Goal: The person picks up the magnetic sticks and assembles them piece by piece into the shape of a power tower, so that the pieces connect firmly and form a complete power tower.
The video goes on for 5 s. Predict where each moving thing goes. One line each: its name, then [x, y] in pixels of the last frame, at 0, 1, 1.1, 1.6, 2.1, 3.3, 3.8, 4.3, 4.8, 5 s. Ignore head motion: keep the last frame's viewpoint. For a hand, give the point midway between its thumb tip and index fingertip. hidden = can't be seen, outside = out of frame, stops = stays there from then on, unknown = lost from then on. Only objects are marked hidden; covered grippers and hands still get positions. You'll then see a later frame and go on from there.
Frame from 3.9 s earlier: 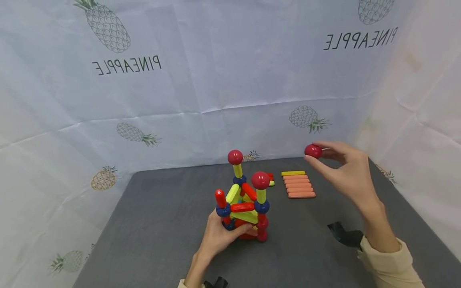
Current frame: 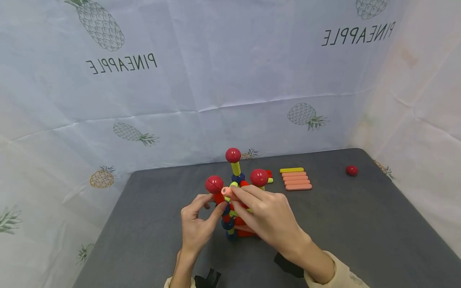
magnetic stick tower: [238, 210] [244, 210] [242, 209] [227, 205] [229, 204] [246, 209] [245, 211] [243, 212] [244, 208] [245, 209]
red magnetic ball: [214, 185] [216, 184] [214, 184] [199, 166] [201, 165] [232, 160] [233, 160] [232, 161] [232, 159] [237, 161]
long peach magnetic stick: [230, 194] [240, 194] [238, 196] [213, 186] [215, 184] [232, 179] stops
long peach magnetic stick: [298, 187] [298, 187] [298, 187] [298, 187] [294, 187] [295, 188] [253, 193] [237, 197] [241, 194] [242, 198]
left hand: [223, 201] [224, 209] [220, 207] [212, 197] [221, 198] [231, 200] [232, 206] [230, 208] [235, 208] [234, 210]
right hand: [230, 201] [287, 175] [294, 172] [295, 201] [296, 194] [277, 193] [247, 201] [242, 203] [282, 176] [290, 167]

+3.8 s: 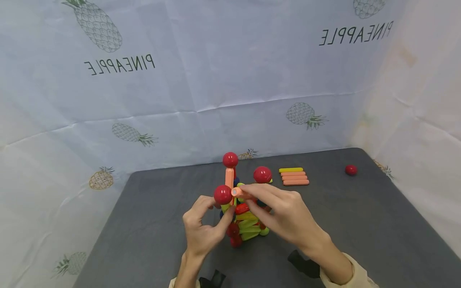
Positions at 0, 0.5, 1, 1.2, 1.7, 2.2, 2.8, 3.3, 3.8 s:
red magnetic ball: [230, 160] [229, 161] [230, 159] [235, 161] [252, 161] [252, 161] [253, 162] [270, 187] [270, 186]
long peach magnetic stick: [230, 178] [229, 178] [229, 178] [232, 179] [238, 174] [238, 174] [238, 174] [253, 186] [253, 184]
long peach magnetic stick: [242, 194] [232, 196] [240, 195] [239, 199] [227, 192] [228, 193] [224, 188] [236, 183] [236, 182]
long peach magnetic stick: [296, 182] [296, 182] [296, 182] [296, 182] [287, 183] [292, 187] [287, 186] [295, 170] [284, 194]
left hand: [229, 206] [228, 208] [233, 208] [232, 210] [217, 192] [234, 203] [234, 197] [240, 208] [235, 211]
right hand: [245, 201] [239, 203] [279, 176] [288, 166] [290, 188] [295, 192] [286, 188] [294, 172] [289, 199]

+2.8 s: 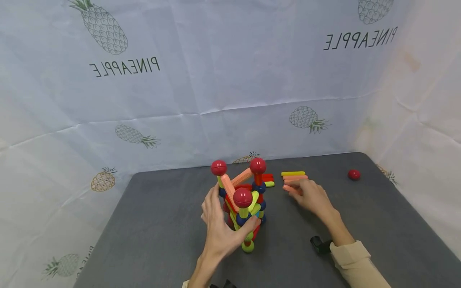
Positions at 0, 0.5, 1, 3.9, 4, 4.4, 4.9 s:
magnetic stick tower: [243, 208] [254, 214] stops
red magnetic ball: [258, 166] [275, 190] stops
long peach magnetic stick: [242, 177] [257, 189] [257, 188] [258, 185] [258, 185] [258, 185] hidden
long peach magnetic stick: [230, 191] [241, 186] [242, 185] [244, 180] stops
long peach magnetic stick: [291, 190] [302, 174] [296, 199] [254, 203] stops
short lime magnetic stick: [269, 184] hidden hidden hidden hidden [273, 157] [253, 187]
left hand: [238, 200] [244, 211] [240, 214] [244, 214] stops
right hand: [289, 191] [299, 175] [296, 203] unknown

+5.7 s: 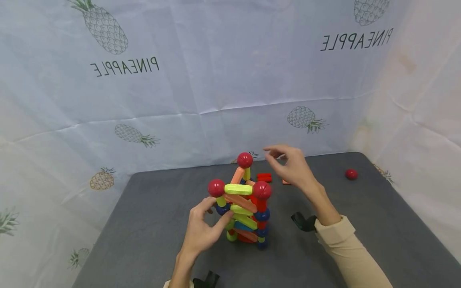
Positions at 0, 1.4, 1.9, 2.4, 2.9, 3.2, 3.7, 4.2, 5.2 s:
magnetic stick tower: [244, 210] [243, 209] [248, 210] [247, 211] [246, 210] [240, 209] [235, 203] stops
red magnetic ball: [262, 190] [239, 202] [233, 200] [232, 200] [224, 198] [214, 190] [210, 181] stops
long peach magnetic stick: hidden [252, 195] [252, 198] [249, 199] [248, 202] [239, 202] [232, 197] stops
short lime magnetic stick: [238, 190] [227, 187] [229, 180] [229, 180] [228, 178] [226, 174] [225, 168] stops
short red magnetic stick: [264, 179] [273, 149] [256, 183] [251, 183] [246, 189] [237, 189] [231, 185] stops
left hand: [230, 206] [233, 205] [232, 205] [235, 203] [233, 206] [221, 202] [230, 202] [239, 200] [239, 201]
right hand: [265, 157] [270, 153] [255, 188] [243, 197] [261, 160] [262, 159] [263, 180] [261, 186] [260, 181]

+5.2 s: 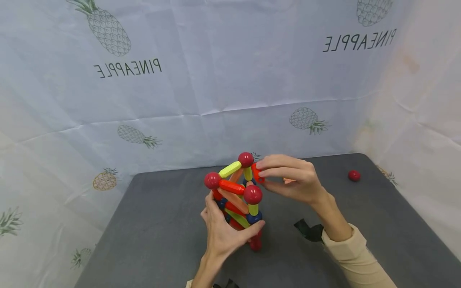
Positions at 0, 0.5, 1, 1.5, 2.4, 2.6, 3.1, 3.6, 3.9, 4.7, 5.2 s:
magnetic stick tower: [237, 205] [238, 205] [237, 206] [237, 210] [245, 217] [244, 217] [249, 217] stops
red magnetic ball: [212, 180] [213, 180] [213, 182] [209, 192] [218, 208] [218, 208] [226, 210] [224, 207] stops
long peach magnetic stick: [233, 199] [234, 200] [234, 201] [235, 206] [244, 213] [244, 213] [251, 213] stops
long peach magnetic stick: [236, 176] [236, 176] [236, 177] [230, 183] hidden hidden hidden hidden hidden hidden hidden
long peach magnetic stick: hidden hidden hidden [289, 183] [285, 168] [275, 153] [262, 166] [260, 167] [261, 171] stops
short lime magnetic stick: [230, 170] [230, 170] [230, 171] [224, 177] [226, 187] [227, 187] [230, 189] stops
short red magnetic stick: [232, 187] [232, 188] [232, 188] [232, 193] [242, 201] [242, 200] [249, 200] stops
short red magnetic stick: [258, 174] [251, 174] [249, 176] [245, 178] [248, 182] [248, 182] [250, 181] stops
left hand: [240, 203] [240, 203] [239, 205] [233, 206] [238, 214] [239, 215] [245, 216] [244, 220] stops
right hand: [262, 183] [256, 186] [258, 188] [291, 178] [285, 170] [276, 156] [263, 166] [263, 167] [284, 158] [293, 185] [283, 176]

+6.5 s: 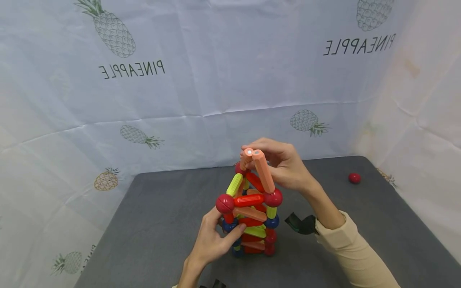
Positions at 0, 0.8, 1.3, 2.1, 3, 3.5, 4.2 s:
magnetic stick tower: [250, 214] [250, 214] [250, 213] [249, 204] [255, 209] [259, 208] [260, 208]
red magnetic ball: [225, 203] [225, 203] [225, 203] [233, 202] [279, 198] [285, 194] hidden
long peach magnetic stick: [250, 213] [250, 213] [250, 213] [253, 202] hidden hidden hidden
long peach magnetic stick: [263, 171] [263, 171] [263, 170] [256, 156] [253, 152] [255, 150] [254, 146]
long peach magnetic stick: [246, 159] [246, 157] [246, 157] [235, 153] [240, 168] [245, 167] [245, 167]
short lime magnetic stick: [235, 185] [235, 185] [235, 185] [232, 183] [255, 197] [260, 195] [260, 195]
short red magnetic stick: [249, 200] [249, 200] [249, 200] [251, 190] [267, 182] [269, 178] hidden
short red magnetic stick: [254, 181] [254, 181] [254, 181] [246, 172] [247, 178] [251, 177] [251, 177]
long yellow magnetic stick: [290, 176] [290, 176] [290, 176] [289, 176] [288, 147] [286, 145] [268, 164]
left hand: [242, 218] [241, 218] [245, 218] [245, 203] [252, 210] stops
right hand: [247, 160] [258, 156] [264, 180] [290, 177] [290, 151] [288, 147] [269, 171]

